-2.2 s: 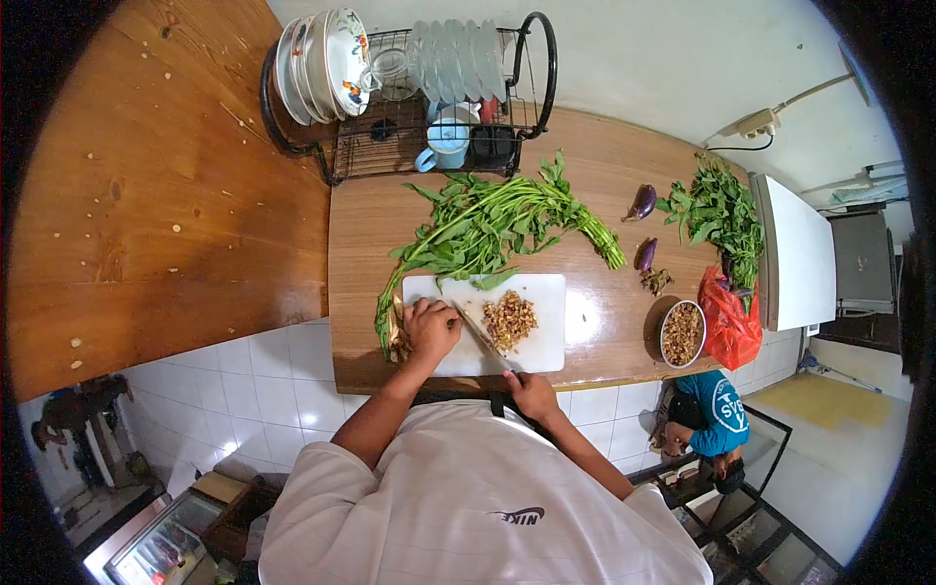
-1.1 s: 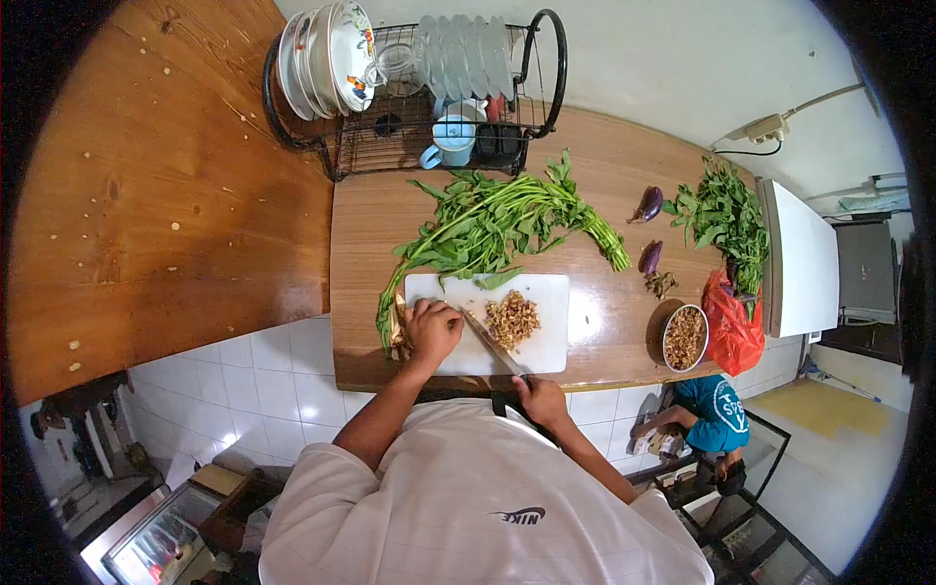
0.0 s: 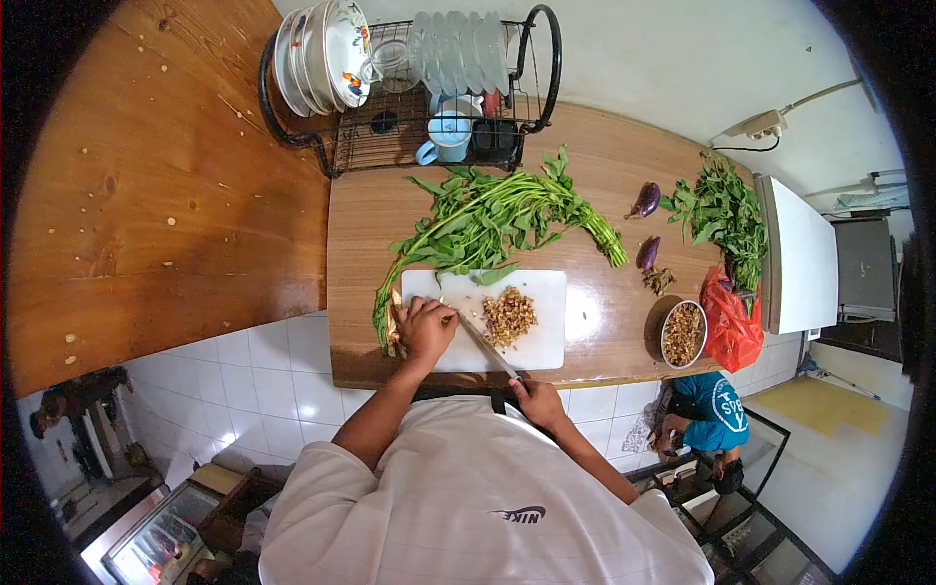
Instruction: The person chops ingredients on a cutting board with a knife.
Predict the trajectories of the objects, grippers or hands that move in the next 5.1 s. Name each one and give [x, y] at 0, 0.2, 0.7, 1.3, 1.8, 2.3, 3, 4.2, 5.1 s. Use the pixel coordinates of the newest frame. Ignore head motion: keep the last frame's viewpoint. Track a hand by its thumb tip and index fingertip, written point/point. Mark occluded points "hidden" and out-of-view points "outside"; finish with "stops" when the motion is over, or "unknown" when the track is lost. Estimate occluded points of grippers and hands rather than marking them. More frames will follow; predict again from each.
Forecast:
kitchen knife with black handle: [490, 351] [486, 346] [511, 350] [517, 363] [507, 353] [498, 347] stops
left hand: [454, 315]/[452, 315] [455, 316]/[452, 315] [470, 312]/[467, 308] [507, 344]/[505, 312] [452, 314]/[447, 302] [457, 315]/[455, 307] [454, 314]/[450, 314] stops
right hand: [511, 381]/[518, 382] [508, 374]/[518, 388] [523, 383]/[538, 387] [522, 392]/[539, 395] [521, 387]/[537, 389] [518, 377]/[527, 380] [508, 374]/[518, 382] [508, 375]/[518, 388] [512, 378]/[522, 391]

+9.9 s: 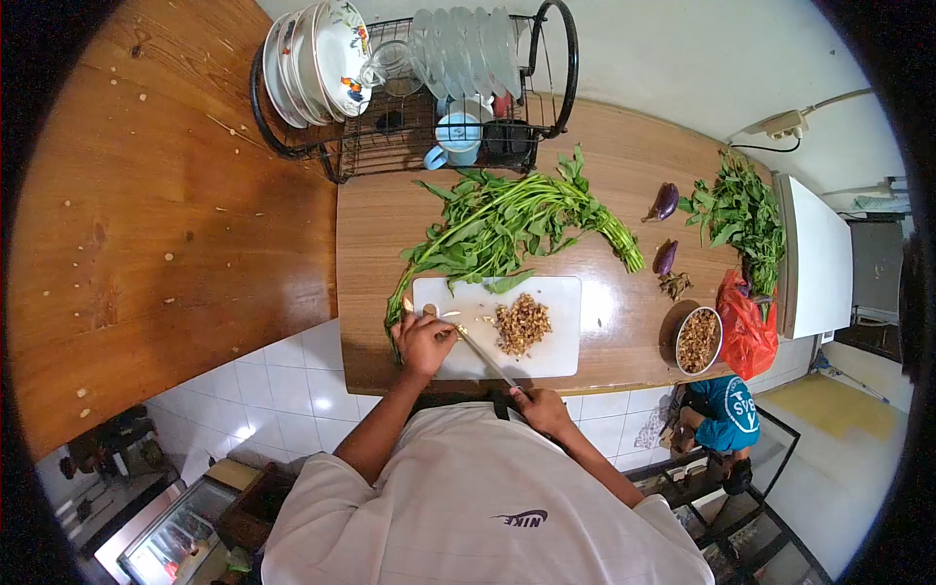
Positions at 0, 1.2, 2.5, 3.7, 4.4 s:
kitchen knife with black handle: [490, 363] [532, 372] [499, 351] stops
left hand: [453, 333]/[449, 330] [488, 324]/[478, 311] [458, 317]/[455, 314] stops
right hand: [511, 389]/[523, 402] [548, 407]/[566, 411] [519, 382]/[527, 389] [520, 380]/[529, 387] [529, 386]/[538, 394]

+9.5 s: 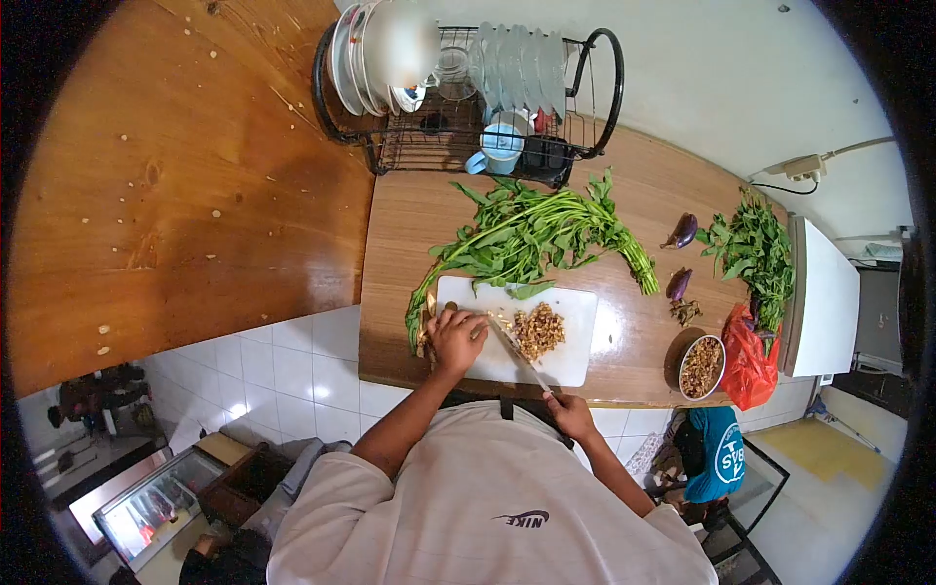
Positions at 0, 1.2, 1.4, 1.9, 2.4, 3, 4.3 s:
kitchen knife with black handle: [526, 363] [548, 364] [552, 355] [546, 348] [547, 344] stops
left hand: [486, 328]/[484, 320] [489, 322]/[495, 300] [500, 349]/[511, 324] [492, 332]/[494, 304] [492, 342]/[498, 331] [477, 314]/[477, 292] [503, 341]/[503, 338]
right hand: [545, 395]/[552, 403] [557, 399]/[570, 398] [560, 390]/[571, 394] [557, 383]/[569, 392] [560, 381]/[572, 388] [552, 383]/[564, 385] [558, 375]/[569, 387]

